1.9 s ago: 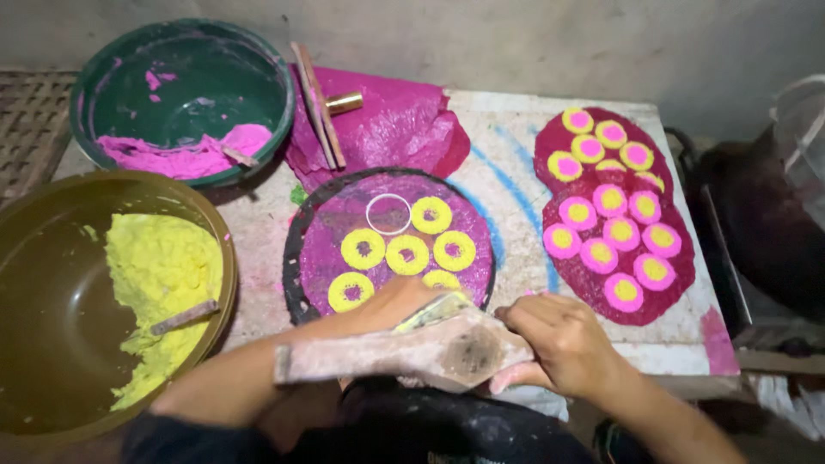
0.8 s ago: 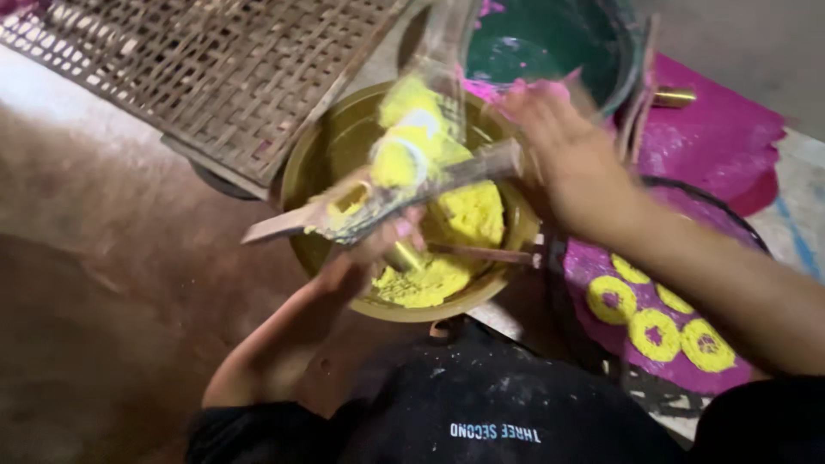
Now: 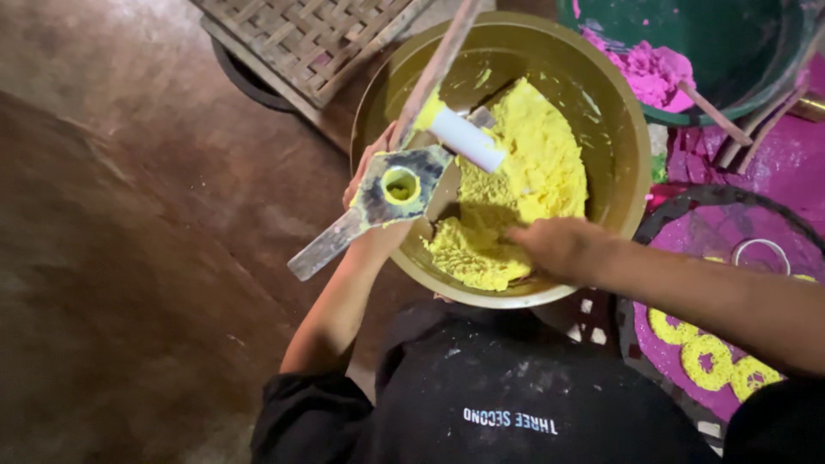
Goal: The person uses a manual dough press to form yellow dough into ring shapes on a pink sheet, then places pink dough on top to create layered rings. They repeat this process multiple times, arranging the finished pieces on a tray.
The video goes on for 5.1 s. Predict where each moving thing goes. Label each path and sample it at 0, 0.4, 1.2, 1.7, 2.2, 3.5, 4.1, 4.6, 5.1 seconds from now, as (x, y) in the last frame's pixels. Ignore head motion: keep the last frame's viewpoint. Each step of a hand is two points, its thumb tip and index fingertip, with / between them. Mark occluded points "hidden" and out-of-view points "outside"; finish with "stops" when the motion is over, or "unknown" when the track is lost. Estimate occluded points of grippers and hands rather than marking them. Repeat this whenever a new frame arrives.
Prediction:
wooden press for yellow dough: (402, 180) (402, 171) (484, 185) (491, 187) (475, 143) (671, 270) (784, 390) outside outside
wooden stick for yellow dough: (503, 236) (562, 258) (630, 231) (617, 219) (564, 161) hidden (555, 198) stops
black woven tray with pink sheet: (735, 309) (735, 309) (735, 309) (735, 309) (735, 309) (735, 309) (735, 309) (736, 296) (694, 306)
left hand: (426, 175)/(396, 129) (426, 172)/(411, 123) (487, 201)/(499, 146) (496, 187)/(510, 137) (495, 136)/(476, 103) (604, 300)/(635, 252) (772, 417)/(780, 392) (716, 188)/(720, 159) (607, 266)/(595, 239)
right hand: (526, 251)/(508, 242) (602, 268)/(575, 256) (671, 256)/(642, 219) (656, 256)/(638, 222) (610, 214)/(610, 157) outside outside outside outside

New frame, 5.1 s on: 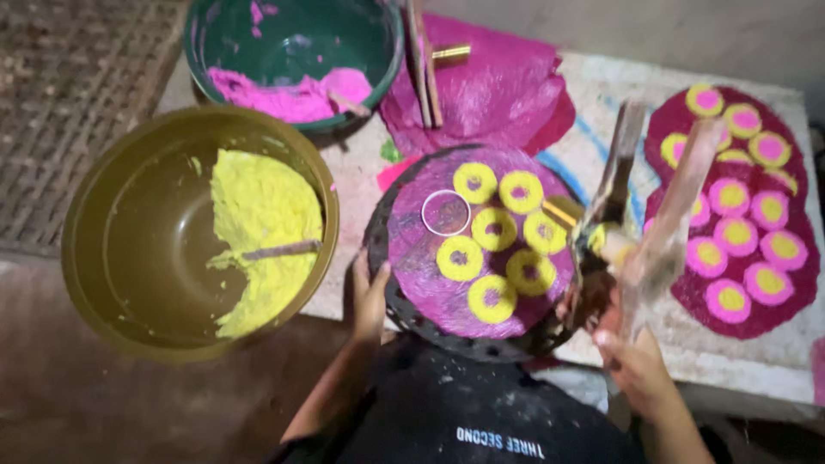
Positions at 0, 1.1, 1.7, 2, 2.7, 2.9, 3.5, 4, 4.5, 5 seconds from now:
wooden press for yellow dough: (625, 245) (452, 231) (447, 228) (434, 218) (537, 210) (568, 208) (603, 237) (595, 225) (467, 230) (399, 239)
white ring mold: (446, 213) (446, 213) (446, 213) (446, 213) (446, 213) (449, 252) (455, 300) (418, 261) stops
black woven tray with pink sheet: (477, 251) (483, 245) (483, 245) (483, 245) (483, 245) (483, 245) (483, 245) (493, 240) (495, 249) (495, 249)
left hand: (387, 266)/(371, 248) (385, 183)/(401, 168) (386, 185)/(397, 182) (370, 167)/(386, 167) (444, 225)/(429, 194) (467, 282)/(430, 228) (464, 336)/(446, 275) (401, 262)/(389, 227) (390, 190)/(422, 166) (316, 198)/(344, 206)
right hand: (599, 335)/(595, 285) (538, 240)/(527, 288) (503, 243)/(531, 292) (489, 245)/(506, 270) (599, 234)/(583, 276) (642, 255)/(591, 245) (658, 295)/(588, 286) (645, 281)/(581, 272) (533, 243)/(523, 292) (459, 242)/(488, 269)

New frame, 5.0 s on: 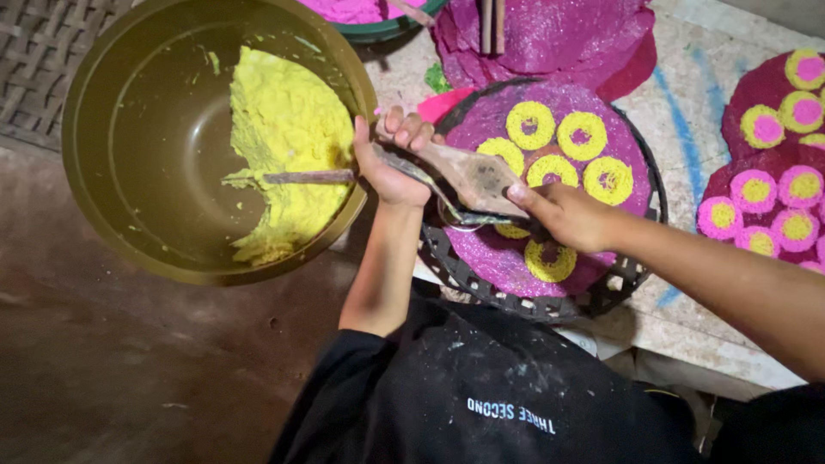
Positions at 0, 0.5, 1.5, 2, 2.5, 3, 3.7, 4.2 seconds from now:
wooden press for yellow dough: (474, 183) (472, 165) (685, 112) (662, 47) (650, 50) stops
wooden press for pink dough: (492, 23) (492, 23) (492, 23) (492, 23) outside outside outside (154, 312)
white ring mold: (463, 210) (463, 210) (470, 195) (395, 239) (398, 232) (398, 232) (398, 232) hidden
left hand: (356, 122)/(388, 135) (367, 103)/(392, 119) (484, 224)/(454, 155) (415, 261)/(376, 219) (423, 263)/(389, 227) (362, 247)/(340, 161) (425, 424)/(430, 406) (267, 319)/(292, 327)
right hand: (514, 191)/(535, 223) (510, 178)/(524, 190) (708, 163)/(665, 183) (641, 80)/(684, 77) (490, 17)/outside (529, 92)/(519, 76) outside (467, 166)/(455, 170)

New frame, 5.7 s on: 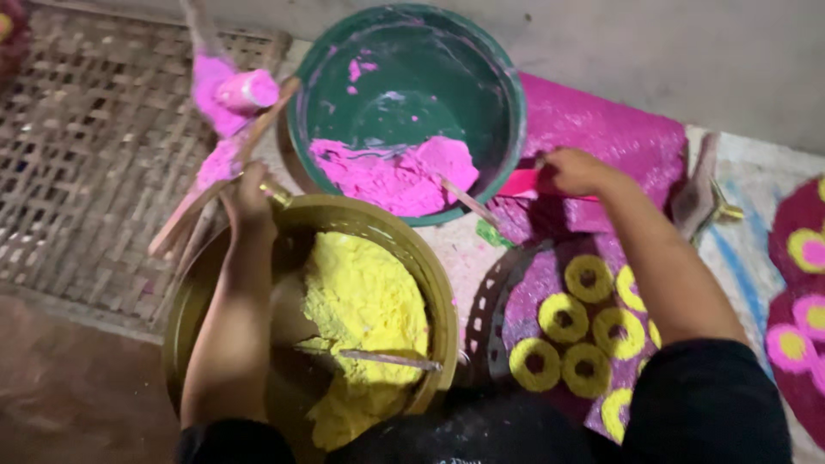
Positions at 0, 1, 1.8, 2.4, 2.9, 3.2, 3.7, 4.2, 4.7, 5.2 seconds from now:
wooden press for pink dough: (229, 142) (260, 108) (265, 102) (283, 95) (284, 97) (288, 89) (291, 95) stops
pink plastic spatula: (541, 183) (383, 63) (355, 69) (349, 73) (360, 92) (343, 83) (371, 75) (395, 79) (390, 116) (351, 121)
left hand: (260, 168)/(261, 162) (279, 125)/(283, 122) (293, 120)/(293, 113) (307, 111)/(314, 114) (307, 110)/(313, 115) (306, 112)/(308, 114) (311, 114)/(315, 117) stops
right hand: (548, 186)/(543, 176) (388, 71)/(362, 72) (336, 92)/(344, 99) (335, 102)/(337, 92) (358, 133)/(357, 129) (350, 123)/(346, 121) (371, 121)/(373, 122) (383, 106)/(386, 115) (382, 140)/(389, 136) (342, 142)/(351, 137)

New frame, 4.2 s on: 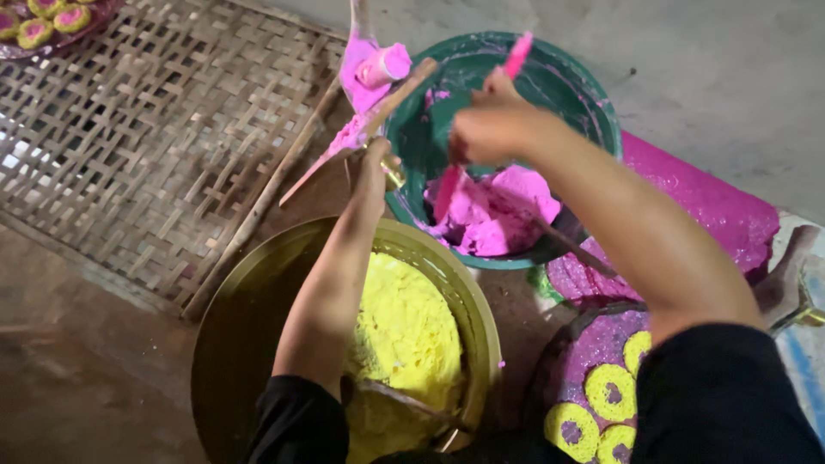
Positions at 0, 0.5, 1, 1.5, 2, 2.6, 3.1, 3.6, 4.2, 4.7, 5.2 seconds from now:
wooden press for pink dough: (363, 116) (367, 120) (362, 117) (366, 116) (370, 110) (378, 108) (385, 123) (444, 174) (460, 177) (447, 182) (453, 328)
wooden stick for pink dough: (574, 247) (574, 247) (574, 247) (574, 247) (574, 247) (574, 247) (574, 247) (573, 269) (572, 295) (609, 419) hidden
pink plastic spatula: (483, 122) (470, 161) (429, 163) (495, 140) (502, 111) (506, 229) (546, 175) (591, 190) (606, 223) stops
left hand: (384, 143)/(387, 146) (385, 145)/(386, 146) (382, 143)/(389, 147) (387, 143)/(390, 145) (387, 138)/(388, 136) (395, 137)/(396, 136) (401, 159)/(398, 153) (470, 200)/(456, 178) (479, 191)/(470, 169) (470, 204)/(451, 181) (463, 361)/(454, 307)
right hand: (472, 157)/(472, 167) (466, 197)/(473, 193) (424, 197)/(435, 191) (475, 194)/(480, 190) (466, 134)/(469, 136) (540, 251)/(504, 227) (551, 194)/(552, 185) (610, 225)/(609, 219) (572, 264)/(542, 238) (599, 306)/(592, 321) outside/(666, 437)

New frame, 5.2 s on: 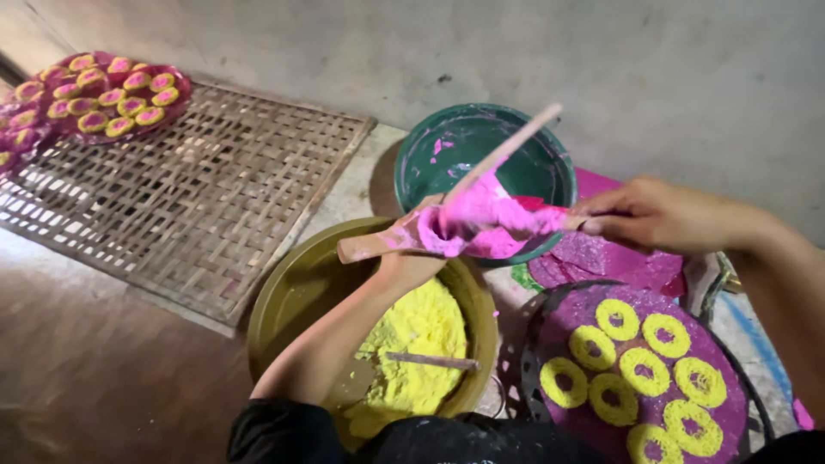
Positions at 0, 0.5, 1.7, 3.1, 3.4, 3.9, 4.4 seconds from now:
wooden press for pink dough: (451, 219) (425, 288) (365, 272) (368, 200) (383, 182) (304, 161) (591, 338)
wooden stick for pink dough: (561, 222) (459, 302) (457, 267) (450, 232) (415, 253) (507, 174) (579, 245)
left hand: (458, 239)/(451, 208) (433, 289)/(433, 265) (374, 269)/(364, 225) (395, 217)/(382, 181) (384, 194)/(358, 161) (332, 199)/(327, 187) (549, 379)/(556, 318)
right hand: (583, 223)/(559, 217) (474, 322)/(469, 307) (520, 305)/(502, 277) (463, 265)/(450, 253) (436, 283)/(433, 264) (527, 206)/(527, 178) (740, 319)/(656, 238)

